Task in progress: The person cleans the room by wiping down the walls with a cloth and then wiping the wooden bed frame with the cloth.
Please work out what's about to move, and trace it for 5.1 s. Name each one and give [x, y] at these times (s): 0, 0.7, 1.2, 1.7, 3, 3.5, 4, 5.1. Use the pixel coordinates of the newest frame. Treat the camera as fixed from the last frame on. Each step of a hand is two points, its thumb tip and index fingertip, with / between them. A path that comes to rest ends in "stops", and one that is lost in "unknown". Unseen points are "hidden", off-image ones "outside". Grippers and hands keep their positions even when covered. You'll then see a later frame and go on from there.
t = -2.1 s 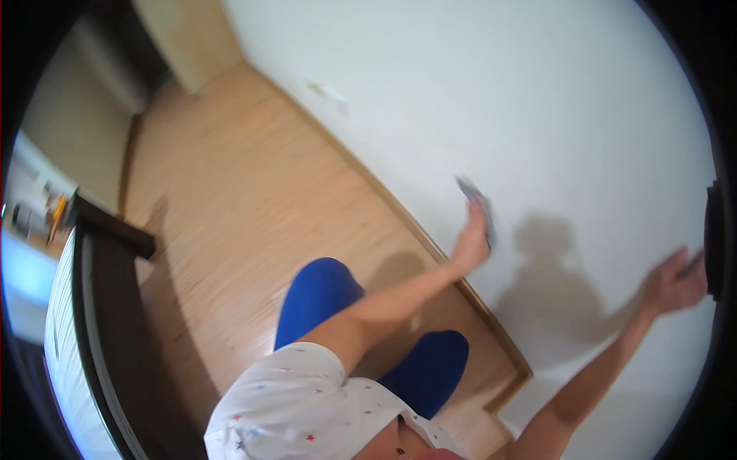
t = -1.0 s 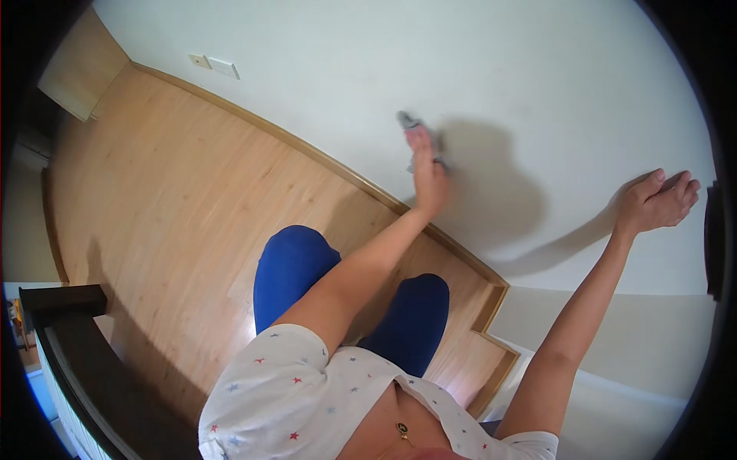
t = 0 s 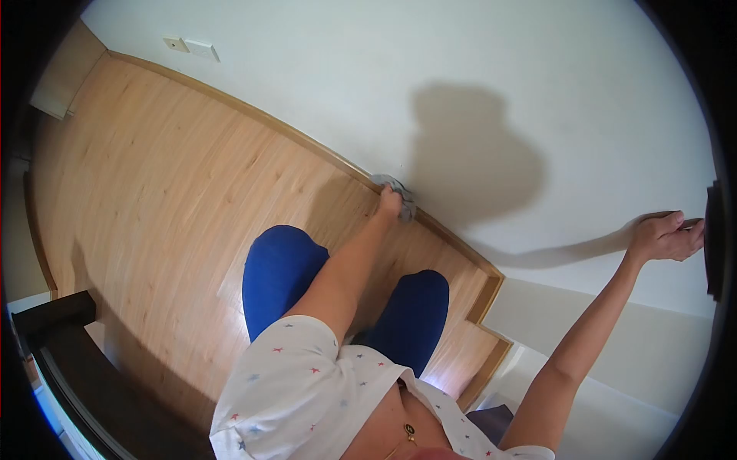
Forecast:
gray cleaning cloth: [396, 193] [400, 197] [352, 170] [343, 161] [459, 250] [477, 263] [420, 214] [491, 265]
left hand: [393, 192]/[387, 175] [396, 188]/[395, 174] [356, 168]/[345, 157] [337, 157]/[322, 152] [454, 241]/[469, 226] [529, 190]/[550, 196] [531, 197]/[551, 197] [533, 200]/[549, 192]
right hand: [685, 211]/[704, 214] [679, 215]/[689, 217] [679, 208]/[685, 216] [680, 209]/[685, 212] [499, 259]/[486, 238] [486, 269]/[489, 273] [420, 211]/[427, 216] [489, 256]/[496, 260]

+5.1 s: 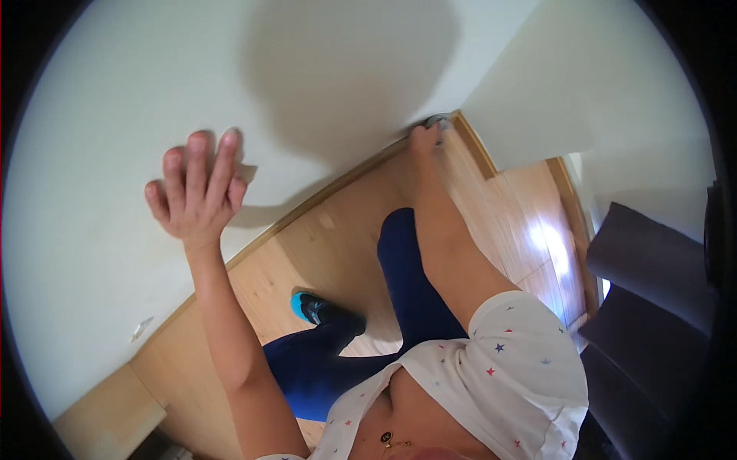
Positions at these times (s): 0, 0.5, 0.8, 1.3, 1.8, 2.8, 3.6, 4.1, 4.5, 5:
gray cleaning cloth: [433, 127] [420, 130] [443, 123] [444, 124] [389, 180] [463, 144] [500, 218] [607, 149] [511, 184] [499, 166]
left hand: [234, 169]/[228, 131] [229, 172]/[229, 130] [232, 172]/[229, 134] [232, 173]/[228, 131] [228, 173]/[225, 132] [227, 176]/[227, 133] [227, 171]/[227, 131] [227, 169]/[226, 128] [390, 179]/[392, 150] [501, 173]/[500, 163]
right hand: [418, 126]/[431, 116] [425, 129]/[442, 121] [433, 130]/[443, 116] [443, 126]/[442, 119] [418, 147]/[415, 136] [472, 157]/[471, 144] [513, 204]/[512, 203] [593, 143]/[618, 139] [509, 185]/[519, 178] unknown

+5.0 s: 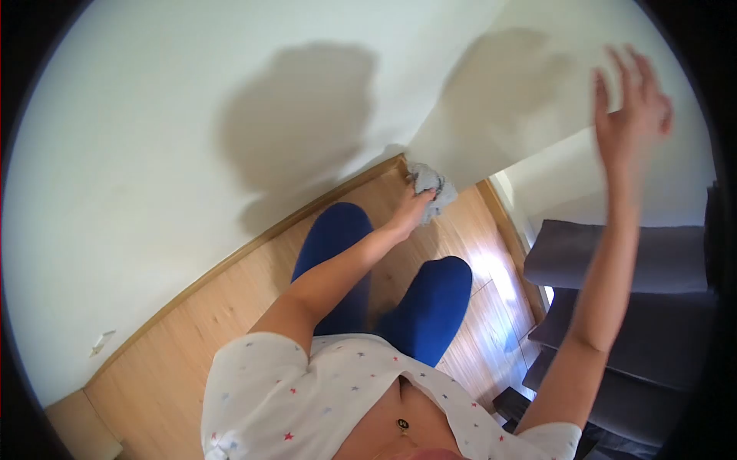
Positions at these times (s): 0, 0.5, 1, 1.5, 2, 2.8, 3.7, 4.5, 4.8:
gray cleaning cloth: [432, 187] [416, 166] [311, 176] [305, 179] [313, 176] [294, 205] hidden [420, 154] [442, 156]
left hand: [433, 192]/[433, 186] [405, 157]/[408, 148] [299, 167]/[306, 161] [290, 177]/[295, 166] [300, 168]/[308, 160] [287, 196]/[290, 184] unknown
right hand: [598, 73]/[607, 46] [619, 45]/[634, 31] unknown

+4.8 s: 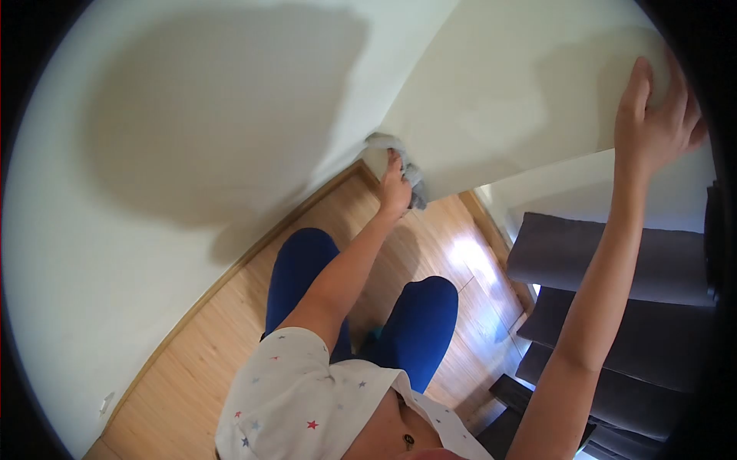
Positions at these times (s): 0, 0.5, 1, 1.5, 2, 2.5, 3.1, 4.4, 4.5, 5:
gray cleaning cloth: [402, 164] [432, 210] [421, 209] [423, 191] [440, 190] [469, 173] [530, 84] [575, 212] [580, 183] [534, 172]
left hand: [400, 174]/[393, 150] [428, 207]/[417, 177] [421, 208]/[416, 182] [433, 187]/[426, 160] [439, 196]/[438, 160] [459, 192]/[468, 158] [516, 133]/[535, 95] unknown

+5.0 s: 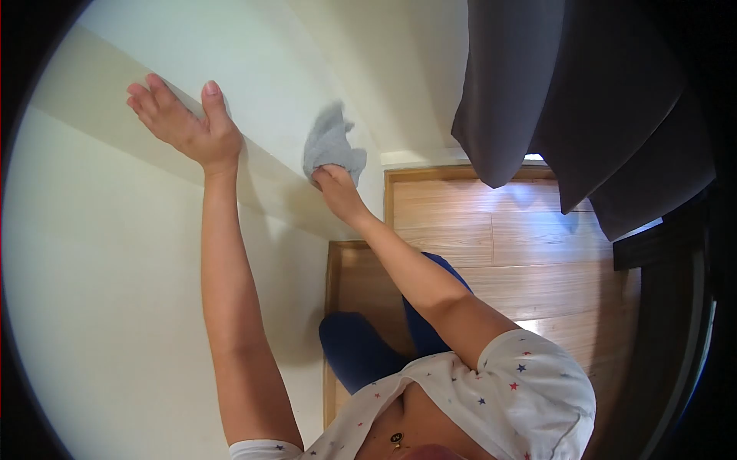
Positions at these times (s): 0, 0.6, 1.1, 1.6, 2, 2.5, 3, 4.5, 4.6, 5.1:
gray cleaning cloth: [332, 145] [355, 152] [341, 128] [332, 128] [331, 131] [330, 147] [324, 155] [306, 143] [306, 118] [301, 48]
right hand: [324, 175]/[318, 179] [329, 153]/[328, 154] [319, 133]/[315, 144] [313, 145]/[310, 150] [319, 142]/[317, 154] [320, 160]/[320, 168] [316, 168]/[323, 181] [291, 170]/[293, 172] [288, 136]/[287, 140] [268, 59]/[267, 66]

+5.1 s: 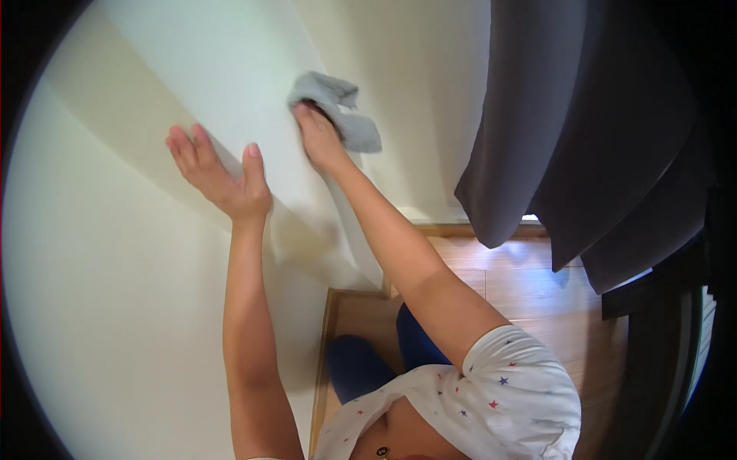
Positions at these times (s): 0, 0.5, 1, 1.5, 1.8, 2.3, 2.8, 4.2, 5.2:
gray cleaning cloth: [333, 106] [418, 79] [405, 33] [374, 164] [346, 157] [376, 254] [378, 253] [382, 226] [381, 233]
right hand: [302, 113]/[297, 117] [397, 97]/[401, 89] [399, 41]/[402, 24] [370, 166]/[371, 160] [330, 159]/[331, 152] [368, 237]/[373, 238] [355, 269]/[355, 265] [375, 239]/[370, 231] [372, 236]/[364, 225]

